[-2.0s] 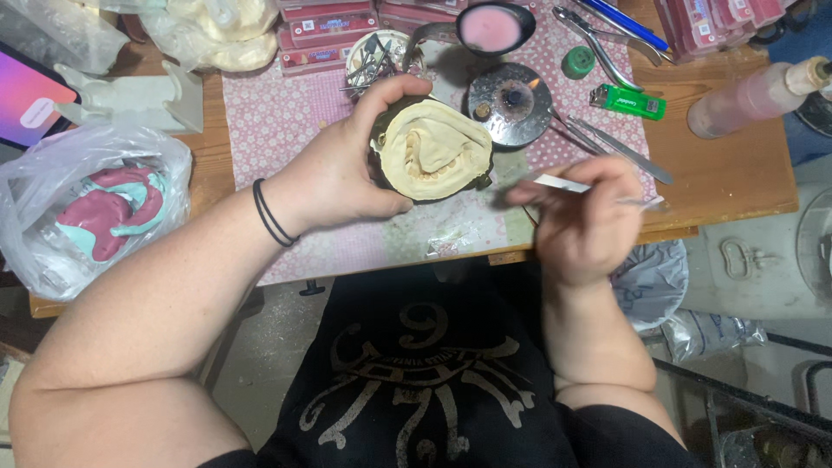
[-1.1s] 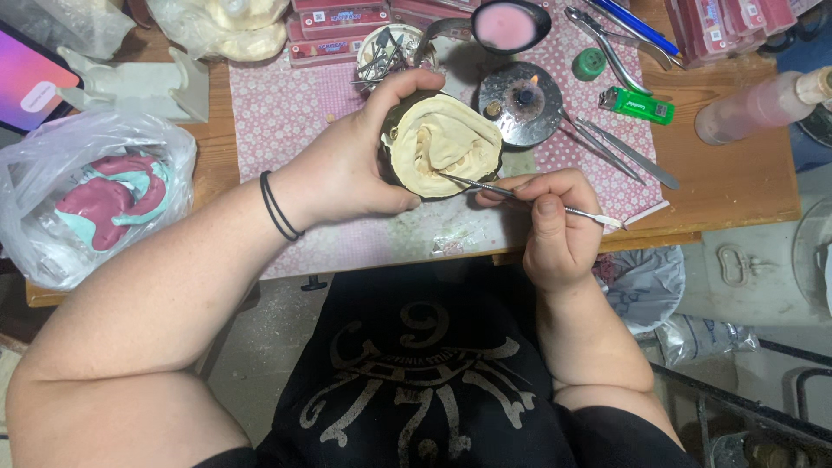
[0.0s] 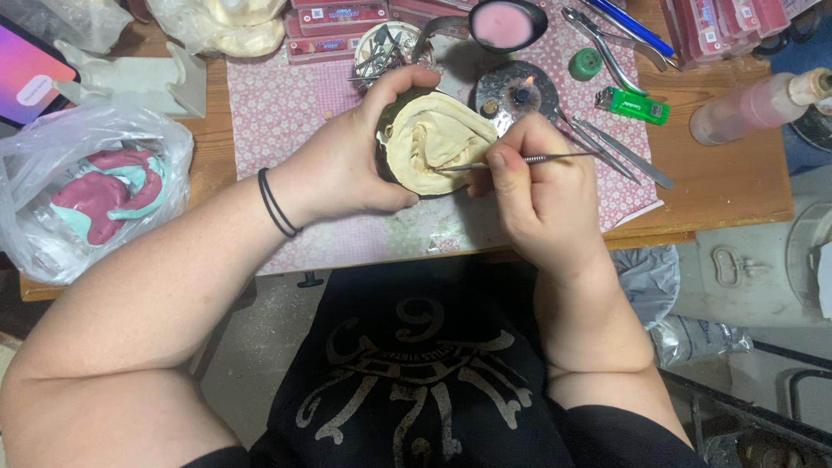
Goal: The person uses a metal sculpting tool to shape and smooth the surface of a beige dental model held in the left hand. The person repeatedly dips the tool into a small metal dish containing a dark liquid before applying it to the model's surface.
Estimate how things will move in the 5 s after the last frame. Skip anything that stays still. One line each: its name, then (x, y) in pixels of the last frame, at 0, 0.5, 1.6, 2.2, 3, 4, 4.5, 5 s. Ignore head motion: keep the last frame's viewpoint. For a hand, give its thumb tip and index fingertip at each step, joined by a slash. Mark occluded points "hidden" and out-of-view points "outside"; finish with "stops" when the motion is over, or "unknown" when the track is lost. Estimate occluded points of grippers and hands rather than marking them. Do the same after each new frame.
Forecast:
metal sculpting tool: (515, 161) (515, 167) (522, 152) (525, 189) (529, 192) (525, 187) (530, 192) (534, 193)
right hand: (497, 143)/(494, 171) (490, 152)/(470, 174) (501, 137)/(475, 166) (520, 179)/(485, 177) (521, 184)/(492, 183) (517, 180)/(492, 177) (523, 185)/(497, 186) (526, 185)/(500, 188)

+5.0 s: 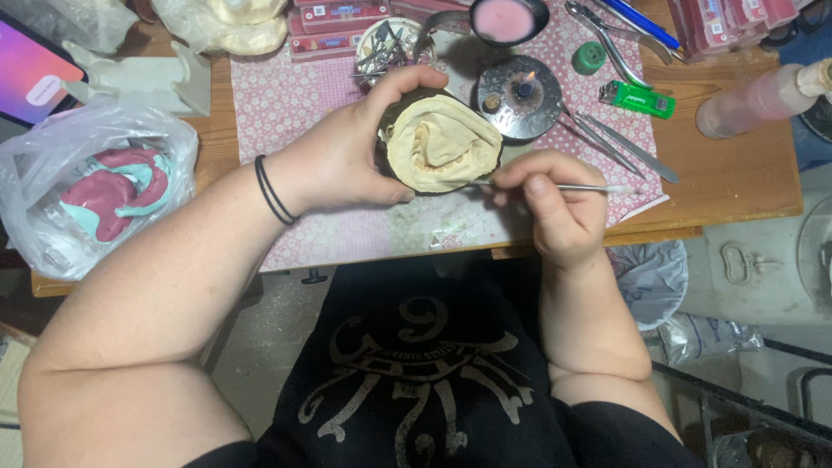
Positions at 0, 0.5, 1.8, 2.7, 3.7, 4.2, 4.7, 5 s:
metal sculpting tool: (538, 186) (555, 184) (641, 158) (620, 126) stops
right hand: (529, 177)/(503, 181) (545, 176)/(522, 178) (633, 136)/(597, 144) (649, 115)/(619, 113) (660, 116)/(620, 112) stops

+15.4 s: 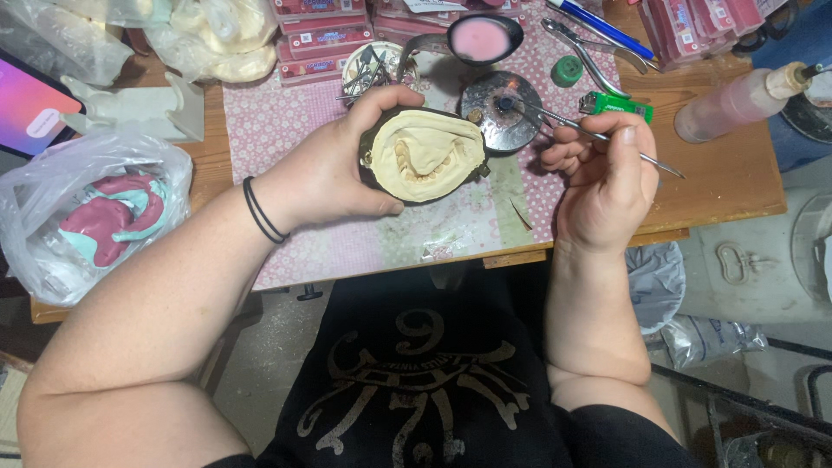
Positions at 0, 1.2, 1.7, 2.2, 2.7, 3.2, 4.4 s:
metal sculpting tool: (595, 134) (593, 134) (594, 133) (595, 134) (594, 135) (605, 168) (508, 207)
right hand: (627, 127)/(594, 126) (627, 126)/(592, 126) (625, 126)/(590, 124) (627, 127)/(593, 124) (627, 126)/(593, 126) (634, 162)/(599, 148) (520, 206)/(504, 206)

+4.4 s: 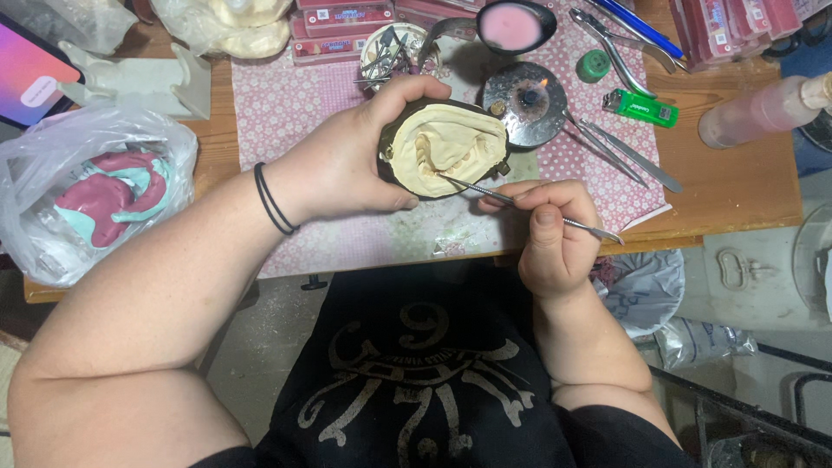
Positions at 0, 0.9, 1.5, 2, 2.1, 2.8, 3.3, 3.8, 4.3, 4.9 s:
metal sculpting tool: (530, 207) (516, 189) (514, 183) (513, 205) (514, 200) (524, 158) (511, 224) (528, 207) (531, 201) (532, 209)
right hand: (544, 207)/(526, 204) (499, 175)/(492, 194) (495, 165)/(476, 179) (500, 193)/(476, 204) (500, 186)/(476, 197) (501, 147)/(483, 172) (506, 222)/(475, 209) (528, 201)/(500, 194) (526, 191)/(500, 187) (530, 199)/(503, 195)

